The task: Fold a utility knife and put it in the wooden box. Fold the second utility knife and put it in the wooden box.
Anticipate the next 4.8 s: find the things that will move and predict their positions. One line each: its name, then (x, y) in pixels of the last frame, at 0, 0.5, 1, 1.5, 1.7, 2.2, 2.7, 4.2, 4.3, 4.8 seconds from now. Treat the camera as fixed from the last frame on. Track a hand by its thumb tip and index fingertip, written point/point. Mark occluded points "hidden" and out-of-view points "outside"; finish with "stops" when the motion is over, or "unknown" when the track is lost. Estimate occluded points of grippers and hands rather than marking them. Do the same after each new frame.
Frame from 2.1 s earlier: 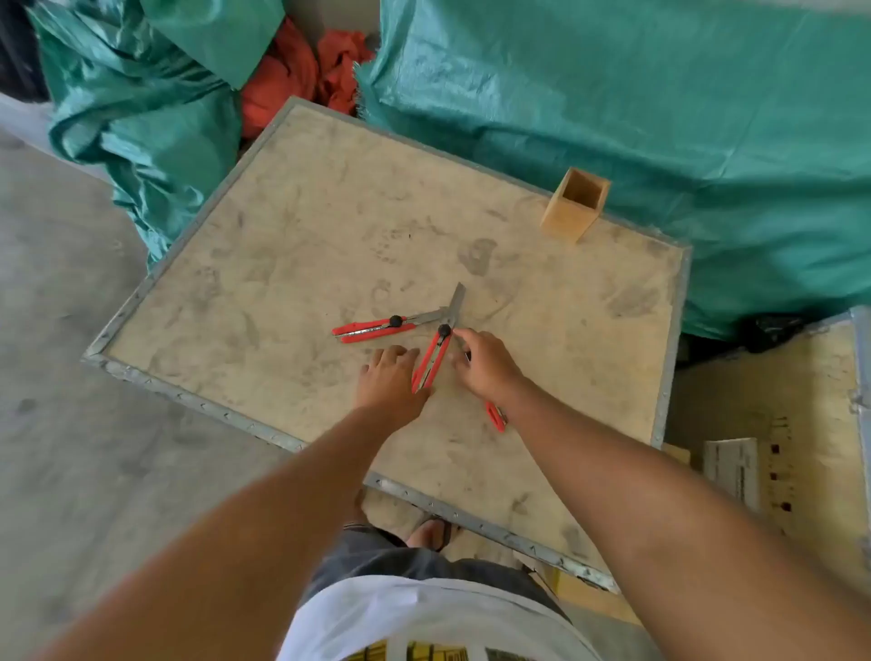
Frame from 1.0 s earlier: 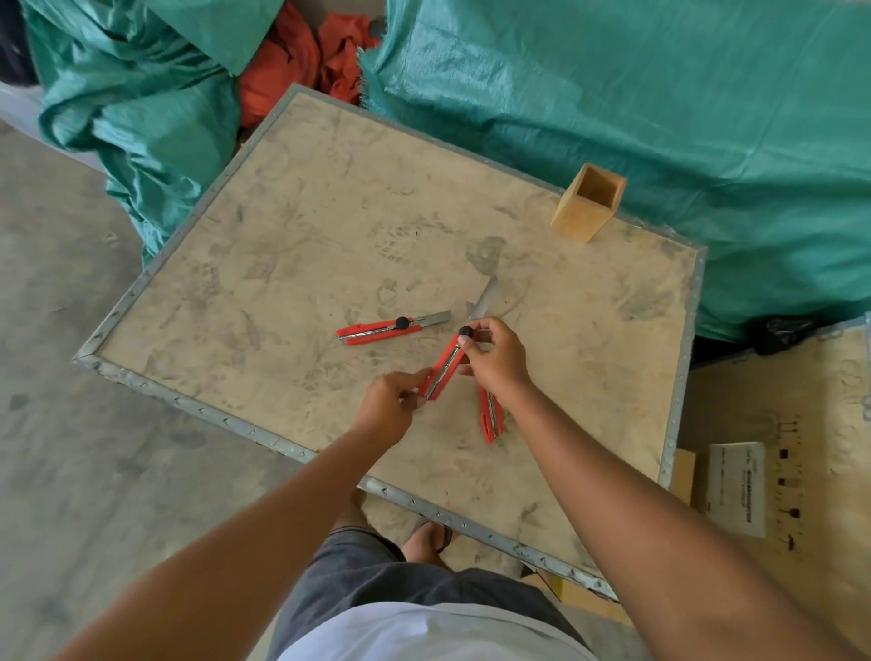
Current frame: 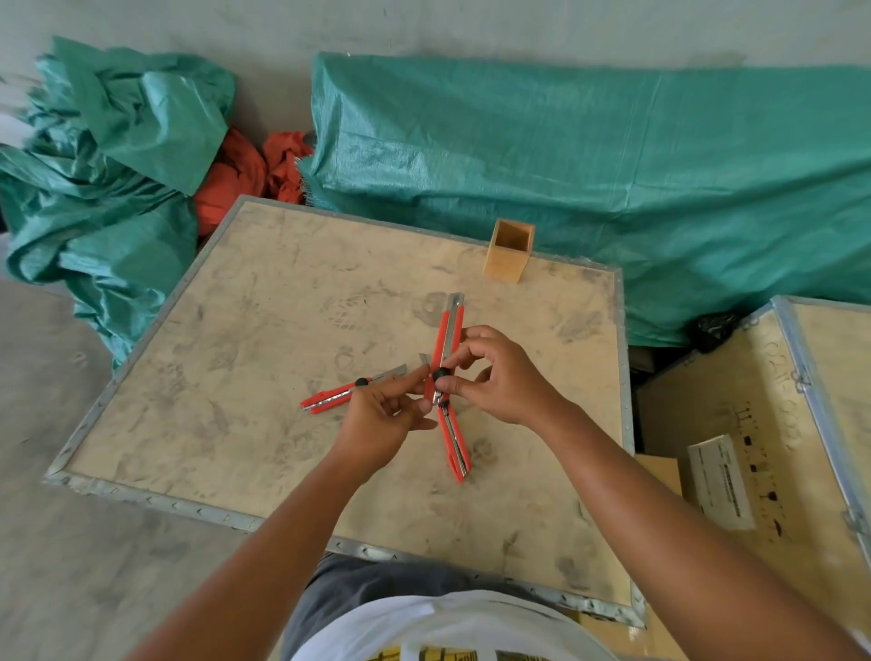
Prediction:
red utility knife: (446, 348) (460, 336) (504, 293) (538, 201) (533, 215) (522, 234) stops
red utility knife: (338, 395) (338, 395) (338, 395) (338, 395) (338, 395) (338, 395) (338, 395) (346, 360) (347, 338) (397, 310)
left hand: (427, 407)/(431, 365) (442, 393)/(447, 351) (477, 346)/(488, 309) (512, 240)/(503, 209) (508, 250)/(487, 213) (509, 247)/(495, 220) (398, 318)/(392, 304) (318, 379)/(334, 347) (321, 364)/(330, 332) (378, 345)/(385, 312)
right hand: (439, 383)/(443, 367) (448, 369)/(453, 349) (514, 288)/(509, 277) (546, 197)/(544, 186) (539, 212)/(536, 203) (535, 229)/(531, 218) (442, 319)/(440, 308) (348, 346)/(353, 335) (339, 351)/(336, 337) (385, 343)/(389, 329)

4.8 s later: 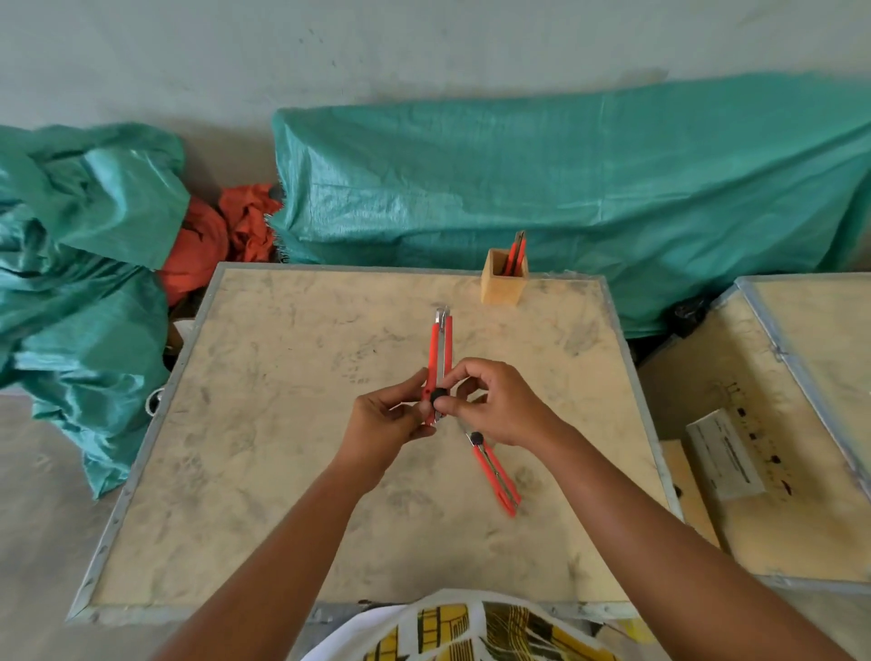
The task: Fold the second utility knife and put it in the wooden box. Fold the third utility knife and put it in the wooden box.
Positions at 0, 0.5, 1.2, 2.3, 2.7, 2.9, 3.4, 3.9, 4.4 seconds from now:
red utility knife: (438, 365) (486, 340) (523, 276) (505, 255) stops
red utility knife: (495, 474) (495, 474) (495, 474) (495, 474) (495, 474) (495, 474) (495, 470) (495, 462) (469, 428)
left hand: (432, 406)/(432, 371) (478, 384)/(481, 349) (505, 308)/(509, 284) (508, 278)/(494, 251) (501, 325)/(481, 301) (494, 388)/(468, 363) (507, 488)/(501, 466) (495, 488)/(491, 445) (465, 456)/(468, 425)
right hand: (438, 402)/(440, 388) (492, 379)/(486, 356) (533, 278)/(528, 259) (527, 265)/(516, 250) (524, 327)/(512, 314) (515, 375)/(503, 363) (491, 444)/(469, 428) (492, 435)/(481, 425) (478, 415)/(465, 401)

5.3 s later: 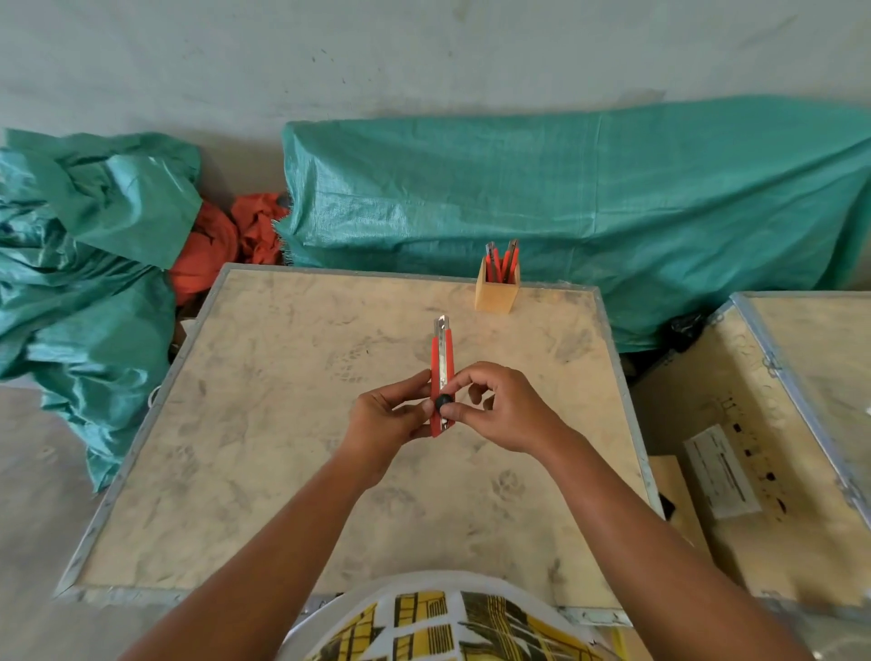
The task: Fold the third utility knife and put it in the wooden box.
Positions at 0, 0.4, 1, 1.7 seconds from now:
red utility knife: (442, 376) (456, 372) (483, 343) (519, 239)
left hand: (432, 409)/(433, 379) (448, 405)/(448, 373) (471, 374)/(472, 345) (500, 267)/(498, 241)
right hand: (443, 410)/(444, 393) (449, 409)/(461, 393) (491, 350)/(486, 334) (526, 253)/(522, 237)

